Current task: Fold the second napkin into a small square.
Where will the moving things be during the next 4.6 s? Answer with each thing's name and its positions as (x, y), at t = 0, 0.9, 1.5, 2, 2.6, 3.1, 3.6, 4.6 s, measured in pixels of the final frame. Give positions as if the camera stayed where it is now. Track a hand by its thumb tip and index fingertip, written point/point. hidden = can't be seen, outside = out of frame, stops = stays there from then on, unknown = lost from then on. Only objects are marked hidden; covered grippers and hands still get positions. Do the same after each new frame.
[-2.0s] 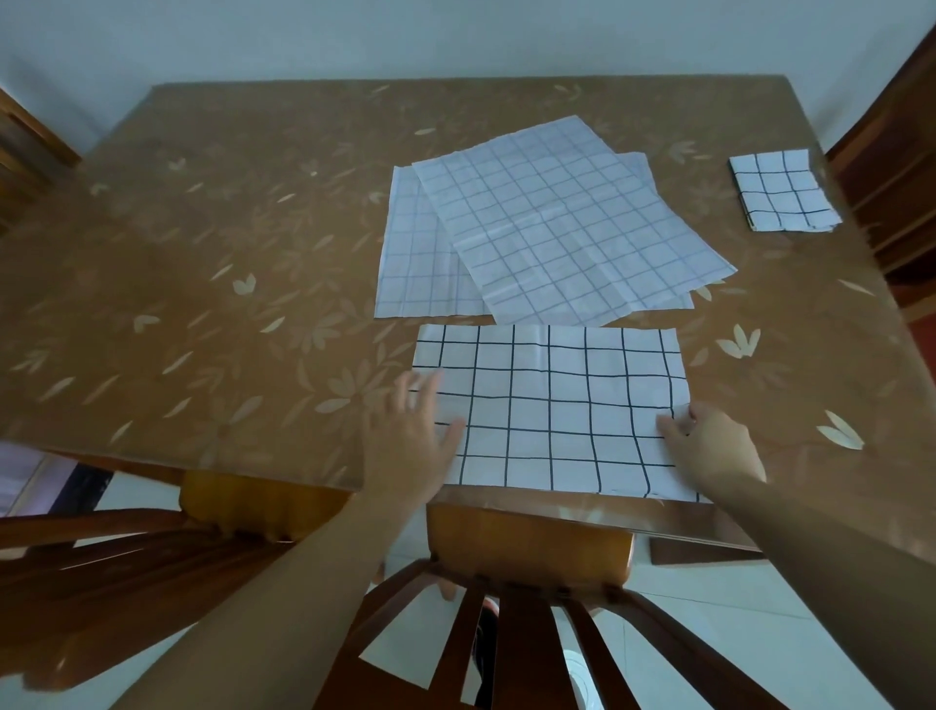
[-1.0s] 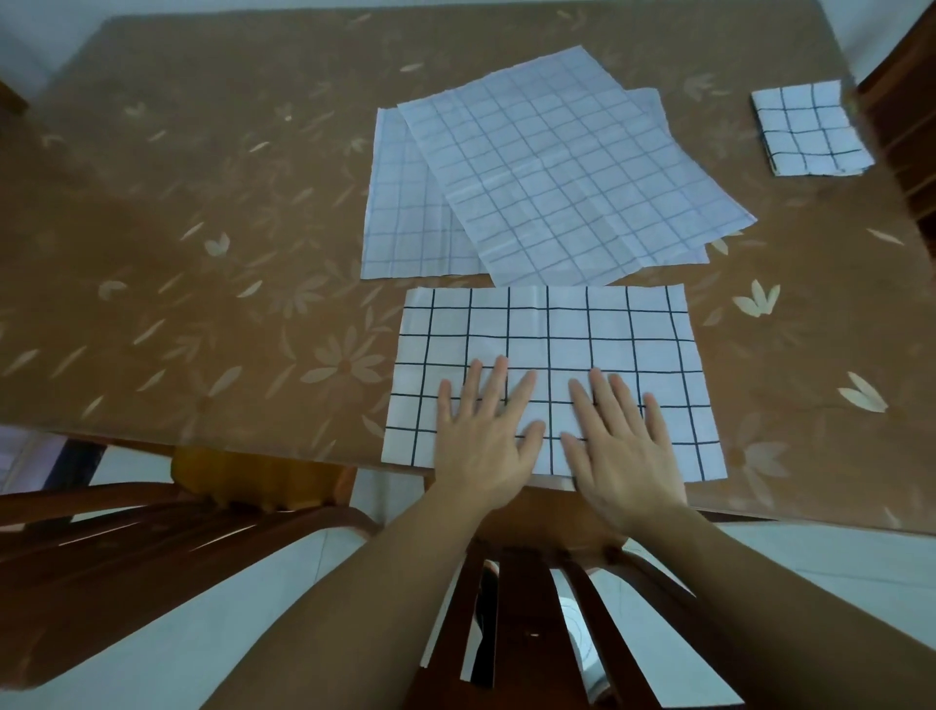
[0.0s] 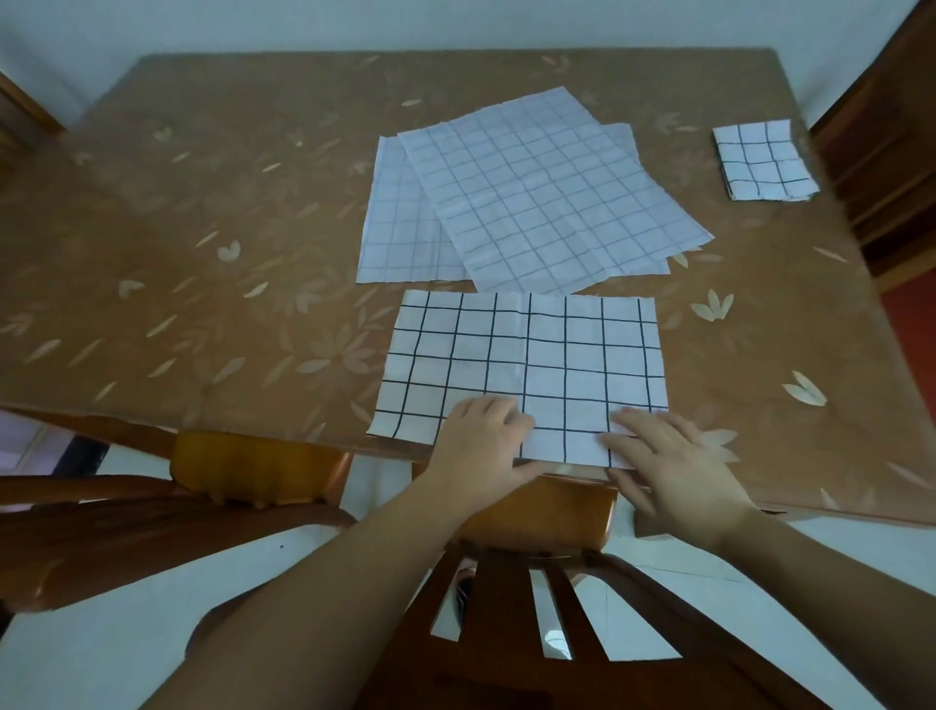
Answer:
white napkin with black grid: (524, 378) (642, 281) (577, 351) (566, 395) (595, 330) (631, 347) (544, 375) (562, 348)
left hand: (550, 458)/(526, 427) (575, 290)/(535, 309) (502, 292)/(500, 308) (483, 339)/(476, 309) (487, 286)/(489, 255) (510, 280)/(519, 285) (627, 258)/(619, 288) (475, 201)/(481, 249)
right hand: (617, 472)/(608, 445) (720, 181)/(732, 186) (637, 325)/(633, 343) (630, 344)/(666, 322) (712, 314)/(714, 286) (771, 325)/(785, 294) (619, 334)/(617, 307) (627, 349)/(662, 395)

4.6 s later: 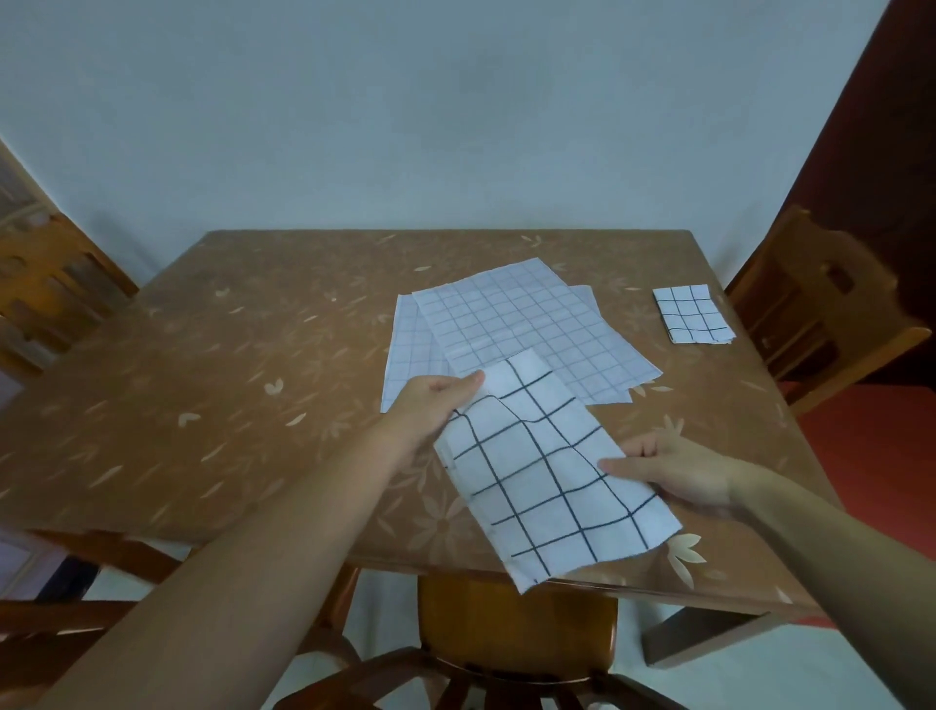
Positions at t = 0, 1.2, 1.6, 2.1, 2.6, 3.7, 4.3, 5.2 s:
white napkin with black grid: (548, 468) (549, 497) (538, 480) (554, 457) (540, 437) (558, 486) (576, 483) (542, 514)
left hand: (485, 372)/(489, 400) (516, 456)/(524, 446) (506, 446)/(504, 449) (503, 430)/(505, 425) (482, 408)/(480, 410) (533, 437)/(509, 464) (522, 444)/(517, 465) (492, 528)/(490, 490)
right hand: (592, 469)/(622, 502) (597, 453)/(594, 447) (603, 466)/(585, 446) (616, 429)/(606, 412) (617, 420)/(611, 422) (587, 415)/(620, 452) (626, 408)/(662, 448) (606, 545)/(594, 529)

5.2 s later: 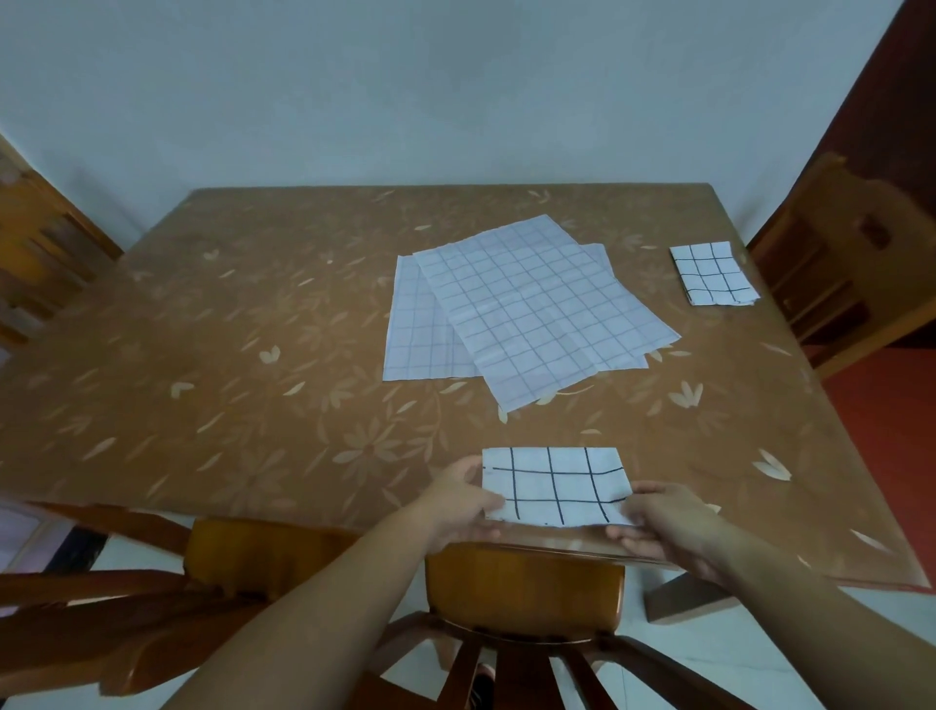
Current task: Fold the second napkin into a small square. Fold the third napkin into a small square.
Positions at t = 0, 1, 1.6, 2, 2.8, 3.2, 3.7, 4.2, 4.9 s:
white napkin with black grid: (556, 486) (536, 495) stops
white napkin with faint grid: (538, 307) (538, 307) (538, 307) (538, 307) (520, 366) (564, 447) (555, 460) (548, 458) (542, 456)
left hand: (505, 501)/(501, 462) (458, 418)/(466, 411) (460, 416)/(467, 408) (463, 421)/(471, 414) (480, 404)/(492, 395) (494, 543)/(500, 514) (444, 482)/(434, 469) (445, 448)/(440, 426) (456, 421)/(455, 419)
right hand: (624, 518)/(611, 501) (499, 426)/(501, 404) (489, 419)/(499, 390) (488, 414)/(507, 395) (555, 435)/(546, 416) (597, 561)/(608, 553) (555, 613)/(543, 570) (636, 456)/(654, 422) (618, 434)/(613, 431)

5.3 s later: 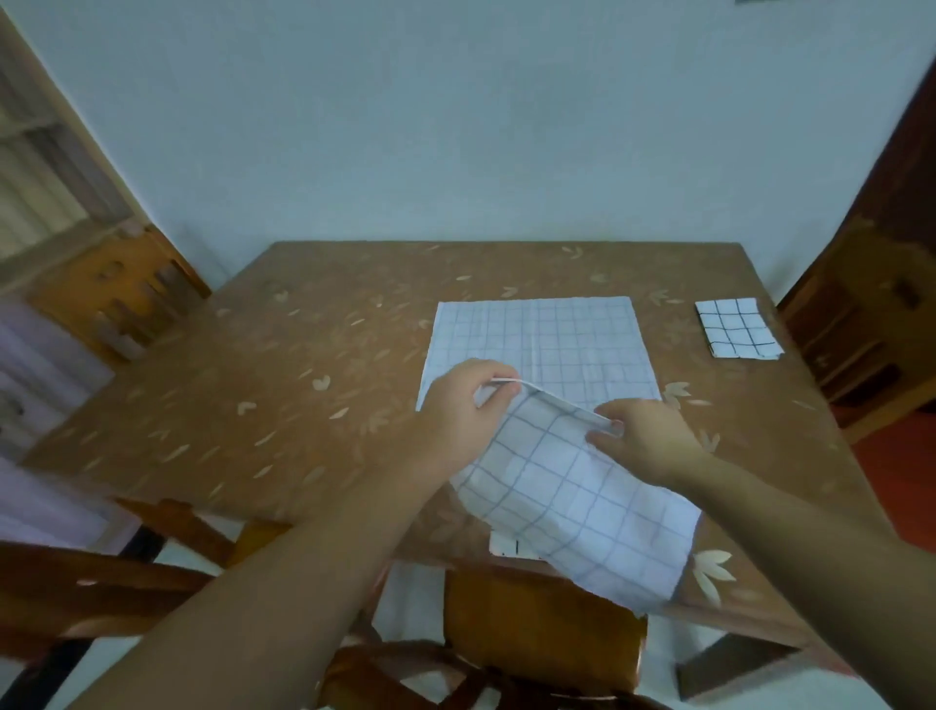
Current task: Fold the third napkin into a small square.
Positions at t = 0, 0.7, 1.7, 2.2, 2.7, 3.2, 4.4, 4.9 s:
white napkin with faint grid: (570, 490) (431, 483) (301, 380) (321, 404) (314, 415) (293, 406) (319, 418) (312, 437)
left hand: (509, 382)/(515, 380) (283, 411)/(301, 424) (156, 327)/(179, 335) (226, 430)/(232, 428) (231, 438)/(254, 419) (263, 464)/(272, 465) (259, 453)/(257, 463) (255, 432)/(263, 431)
right hand: (588, 432)/(589, 426) (410, 428)/(426, 451) (344, 312)/(343, 319) (350, 446)/(353, 452) (318, 461)/(326, 465) (275, 470)/(287, 471) (326, 481)/(332, 478) (331, 461)/(333, 467)

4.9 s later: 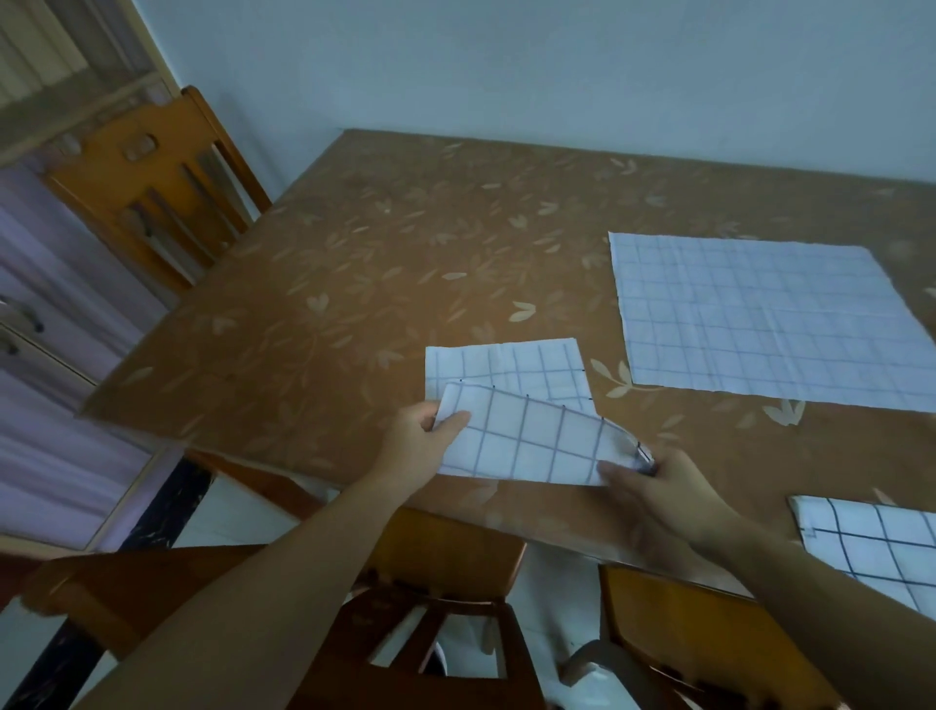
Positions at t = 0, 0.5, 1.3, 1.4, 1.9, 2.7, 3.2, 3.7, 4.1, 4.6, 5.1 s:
white napkin with faint grid: (524, 417) (521, 439) (525, 435) (526, 434) (524, 432) (525, 426) (524, 424) (528, 428) (524, 422) stops
left hand: (465, 410)/(468, 408) (449, 451)/(452, 437) (447, 431)/(451, 428) (449, 426)/(452, 429) (456, 425)/(452, 421) (451, 412)/(437, 419) (460, 405)/(437, 395) (536, 438)/(523, 390) (535, 439)/(524, 389) (524, 432)/(517, 386) (479, 432)/(452, 382)
right hand: (601, 465)/(596, 472) (581, 439)/(583, 444) (589, 443)/(591, 449) (589, 441)/(590, 449) (587, 428)/(589, 437) (591, 418)/(597, 431) (593, 417)/(600, 433) (593, 421)/(601, 435) (535, 430)/(547, 398) (531, 435)/(547, 403) (571, 448)/(594, 408)

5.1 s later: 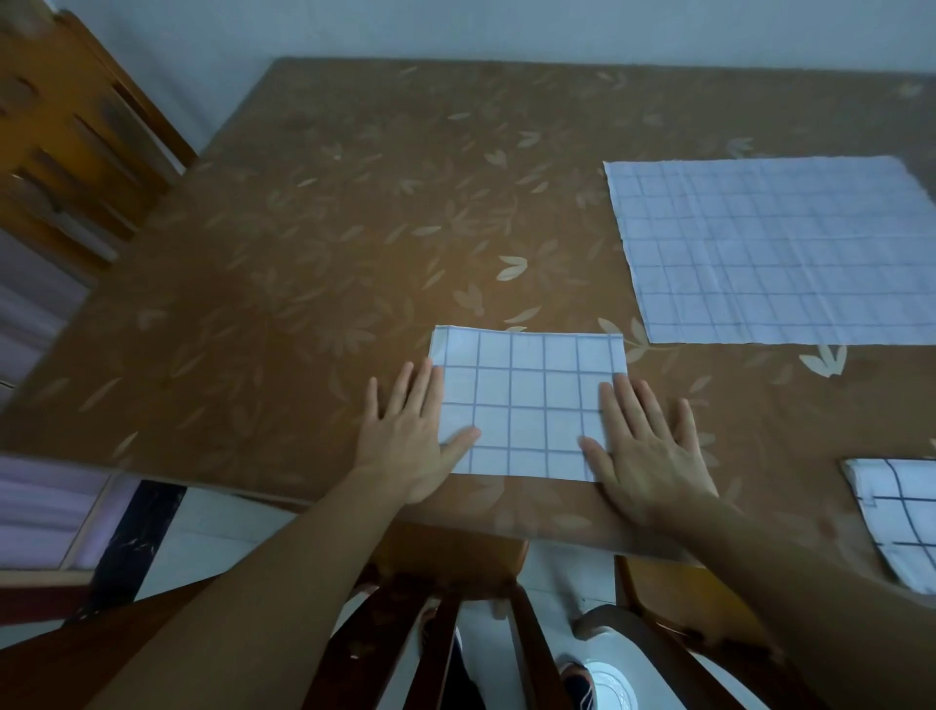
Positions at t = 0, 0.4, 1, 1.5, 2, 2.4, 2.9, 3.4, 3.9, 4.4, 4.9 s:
white napkin with faint grid: (528, 404) (528, 404) (528, 404) (528, 404) (529, 395) (548, 403) (547, 408) (544, 442) (553, 426) (571, 410) (561, 414)
left hand: (476, 421)/(437, 362) (507, 384)/(490, 332) (461, 400)/(423, 350) (494, 424)/(484, 374) (510, 453)/(508, 409) (535, 394)/(520, 434) (494, 401)/(500, 405) (464, 432)/(452, 401) (519, 469)/(513, 428) (498, 462)/(509, 444) (494, 414)/(500, 422)
right hand: (587, 431)/(610, 378) (540, 423)/(548, 366) (530, 428)/(543, 368) (502, 482)/(498, 437) (520, 469)/(515, 443) (565, 385)/(561, 351) (610, 401)/(602, 407) (610, 430)/(612, 437) (597, 450)/(624, 409) (635, 415)/(653, 430) (639, 437)/(646, 460)

